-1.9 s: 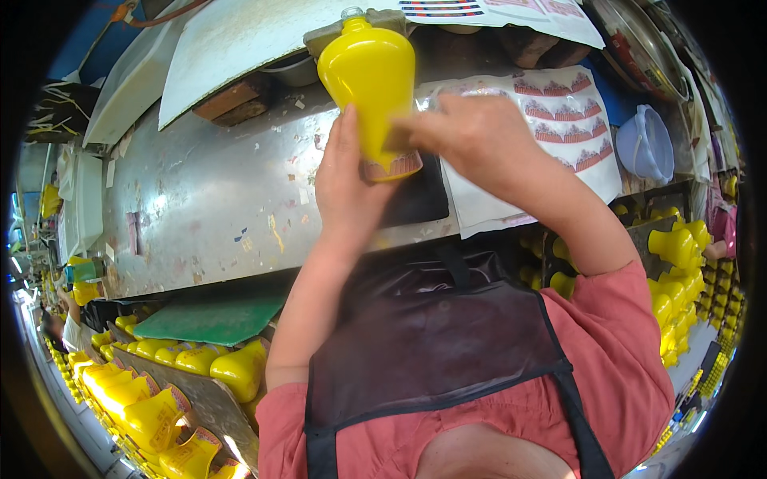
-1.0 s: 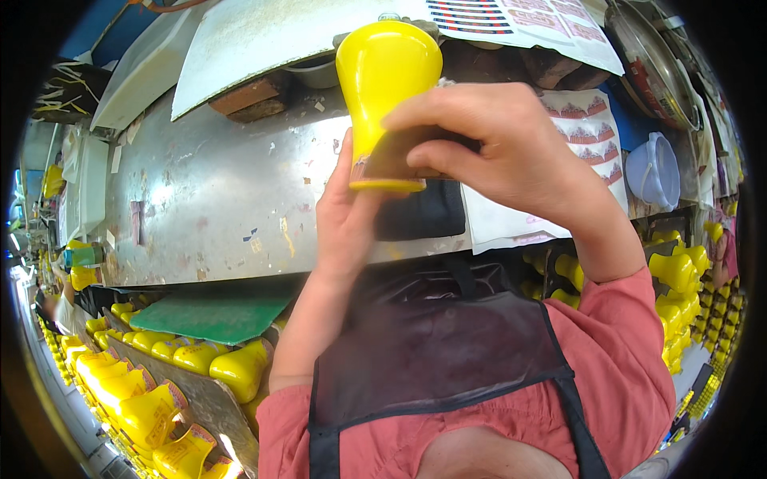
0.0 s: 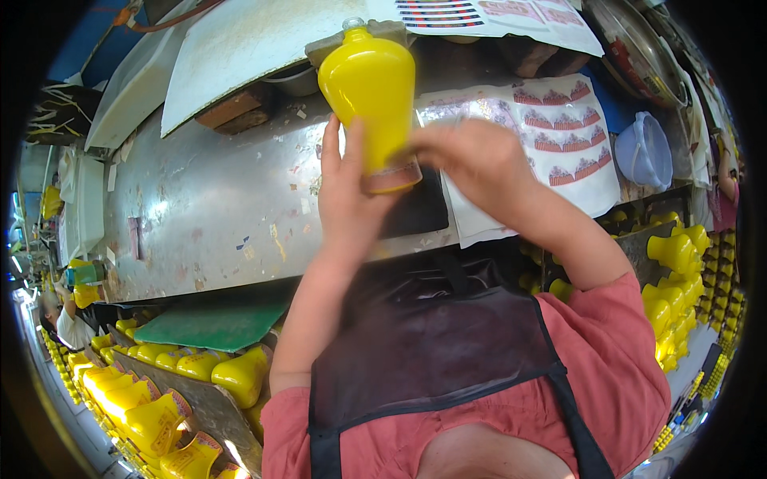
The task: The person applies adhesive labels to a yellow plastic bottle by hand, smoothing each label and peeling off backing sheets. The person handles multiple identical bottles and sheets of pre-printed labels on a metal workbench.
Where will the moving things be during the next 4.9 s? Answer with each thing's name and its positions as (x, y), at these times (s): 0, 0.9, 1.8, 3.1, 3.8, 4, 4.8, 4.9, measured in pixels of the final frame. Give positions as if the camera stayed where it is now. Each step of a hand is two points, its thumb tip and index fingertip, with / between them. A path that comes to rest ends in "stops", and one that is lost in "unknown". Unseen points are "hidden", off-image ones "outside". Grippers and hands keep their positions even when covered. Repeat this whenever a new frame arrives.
yellow vase-shaped bottle: (373, 105) (353, 104) (359, 102) (375, 105) (345, 103) (346, 102) (355, 102) (363, 100)
flat brown scraper: (405, 153) (393, 157) (384, 132) (417, 163) (417, 150) (387, 166) (413, 102) (406, 134)
left hand: (405, 181)/(358, 118) (337, 176)/(315, 125) (363, 179)/(337, 126) (413, 181)/(352, 109) (304, 182)/(324, 126) (289, 185)/(316, 132) (318, 178)/(347, 126) (349, 185)/(362, 127)
right hand: (428, 160)/(410, 144) (415, 179)/(409, 157) (395, 132)/(385, 100) (422, 165)/(426, 144) (423, 140)/(426, 113) (391, 163)/(387, 125) (417, 104)/(425, 75) (414, 147)/(423, 122)

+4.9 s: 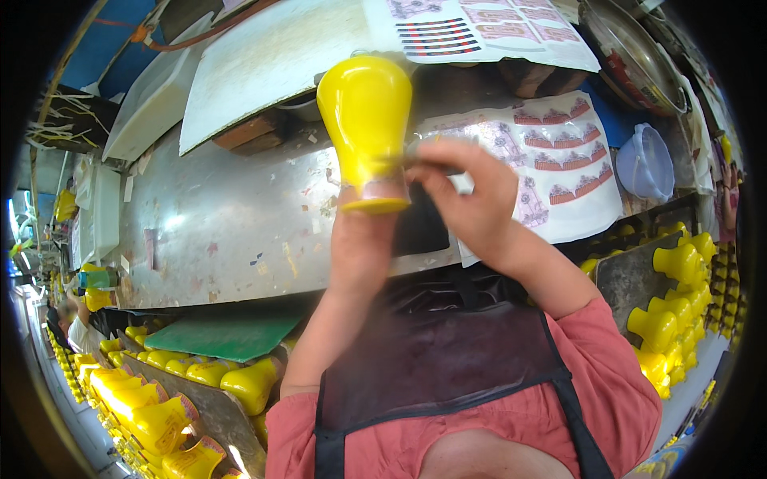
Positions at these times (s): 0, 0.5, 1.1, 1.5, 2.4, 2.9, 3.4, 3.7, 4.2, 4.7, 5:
yellow vase-shaped bottle: (367, 129) (373, 137) (385, 139) (383, 138) (385, 143) (386, 142) (382, 138) (379, 141) (371, 144) stops
flat brown scraper: (405, 162) (415, 216) (466, 195) (430, 215) (456, 168) (405, 209) hidden hidden hidden hidden hidden
left hand: (354, 208)/(368, 153) (397, 208)/(349, 162) (390, 214)/(349, 158) (374, 136)/(330, 106) (364, 137)/(344, 111) (384, 136)/(326, 108) (364, 123)/(336, 100) (361, 124)/(336, 102) (346, 132)/(335, 111) (345, 131)/(341, 110) (352, 143)/(313, 125)
right hand: (413, 173)/(420, 150) (426, 224)/(431, 209) (466, 160)/(452, 156) (400, 171)/(426, 113) (444, 129)/(427, 133) (427, 197)/(406, 180) (388, 248)/(386, 240) (422, 188)/(410, 167) (522, 258)/(528, 227) (521, 250)/(525, 214) (537, 241)/(531, 228)

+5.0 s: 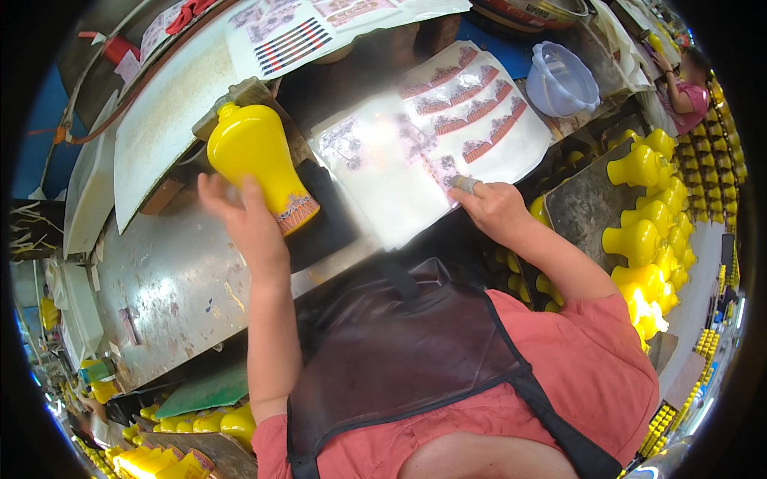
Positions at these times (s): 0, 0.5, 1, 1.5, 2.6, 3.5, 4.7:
flat brown scraper: hidden (487, 209) (488, 213) (475, 172) hidden hidden (424, 185)
purple floral decal label: (445, 171) (442, 165) (437, 164) (433, 146) (391, 137) (374, 189) (341, 154)
left hand: (241, 176)/(209, 172) (398, 184)/(408, 156) (401, 189)/(401, 163) (402, 187)/(398, 167) (424, 193)/(418, 154) (358, 174)/(348, 137) (287, 185)/(249, 137)
right hand: (466, 201)/(454, 190) (465, 168)/(460, 166) (466, 182)/(455, 174) (455, 135)/(451, 128) (374, 113)/(371, 101) (412, 240)/(398, 206) (357, 131)/(355, 132)

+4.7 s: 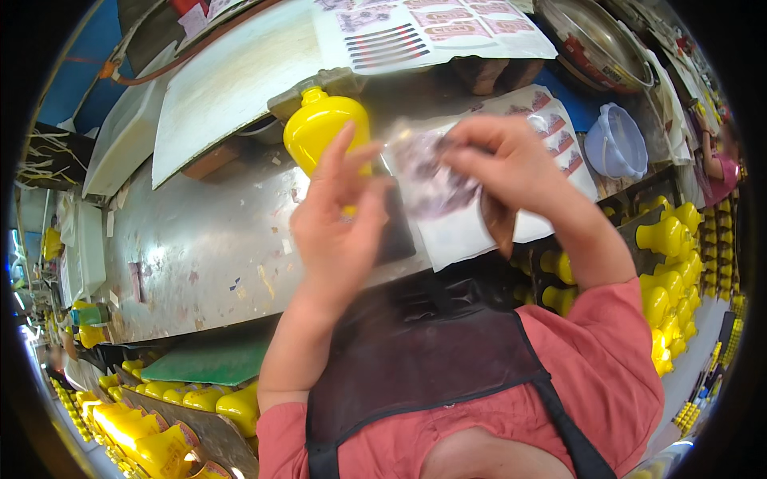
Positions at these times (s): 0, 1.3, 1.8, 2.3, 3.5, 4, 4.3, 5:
yellow vase-shaped bottle: (328, 146) (337, 161) stops
flat brown scraper: (499, 220) hidden (421, 178) (415, 149) (420, 165) (437, 214) (416, 225) (413, 220)
purple floral decal label: (429, 171) (564, 15) (338, 159) (349, 153) (345, 156) stops
left hand: (369, 187)/(343, 128) (339, 169)/(297, 130) (296, 165)/(285, 146) (343, 186)/(296, 149) (316, 170)/(279, 135) (329, 192)/(295, 156) (333, 190)/(298, 154) (342, 177)/(325, 124)
right hand: (449, 153)/(445, 152) (569, 8)/outside (351, 137)/(328, 121) (365, 100)/(355, 75) (364, 104)/(351, 84) (380, 168)/(386, 128) (361, 177)/(375, 119) (361, 170)/(373, 107)

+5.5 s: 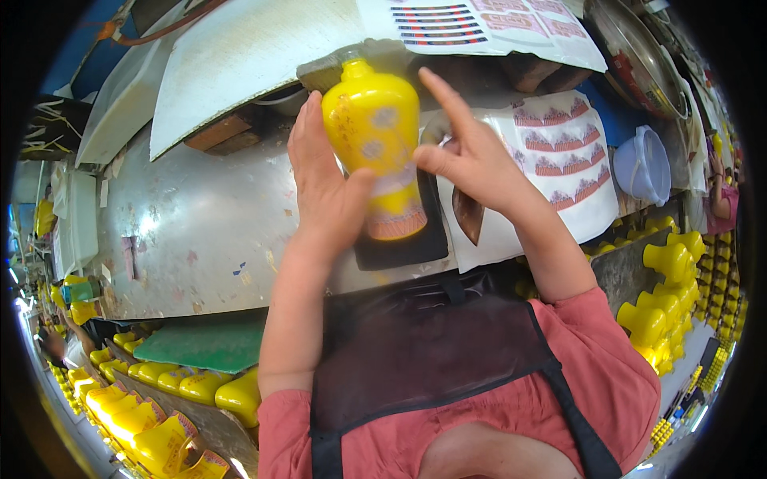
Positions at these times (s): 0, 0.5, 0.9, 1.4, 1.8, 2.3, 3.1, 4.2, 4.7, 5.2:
flat brown scraper: (467, 213) (449, 183) (469, 206) (460, 222) (459, 220) (459, 221) (438, 107) (448, 114) (399, 165) (434, 184)
left hand: (371, 168)/(325, 98) (385, 165)/(343, 99) (380, 164)/(343, 97) (371, 181)/(314, 117) (365, 182)/(315, 116) (367, 182)/(316, 114) (391, 179)/(316, 113) (356, 182)/(320, 134) (352, 180)/(333, 138) (364, 159)/(311, 111)
right hand: (411, 155)/(424, 85) (387, 124)/(398, 74) (408, 166)/(413, 81) (406, 168)/(415, 91) (404, 173)/(413, 95) (405, 173)/(414, 94) (446, 92)/(426, 82) (433, 130)/(443, 109) (427, 156)/(419, 133) (411, 122)/(401, 89)

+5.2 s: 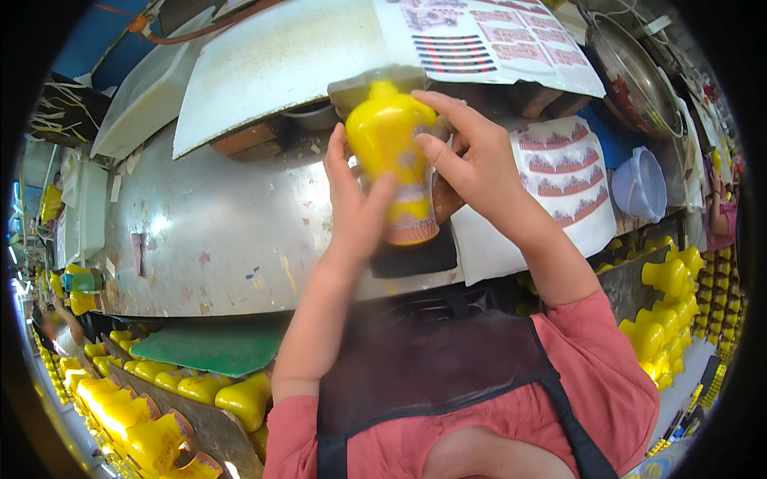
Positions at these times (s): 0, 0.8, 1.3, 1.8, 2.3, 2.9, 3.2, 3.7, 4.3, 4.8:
flat brown scraper: (447, 198) (443, 192) (452, 182) (448, 162) (444, 157) (465, 145) (466, 157) (471, 210) (474, 223) (469, 222)
purple floral decal label: (406, 152) (405, 163) (406, 156) (406, 159) (407, 159) (413, 158) (412, 161) (408, 177) (410, 187) (414, 188)
left hand: (384, 174)/(336, 127) (376, 107)/(369, 101) (366, 113)/(369, 102) (371, 126)/(364, 102) (391, 144)/(358, 103) (400, 150)/(358, 105) (388, 138)/(363, 106) (365, 158)/(358, 124) (380, 173)/(367, 132) (390, 178)/(376, 136)
right hand: (429, 141)/(422, 111) (401, 151)/(402, 95) (398, 131)/(401, 90) (387, 107)/(409, 93) (382, 110)/(409, 89) (394, 103)/(406, 94) (402, 106)/(401, 94) (431, 159)/(413, 116) (432, 165)/(417, 122) (419, 145)/(420, 116)

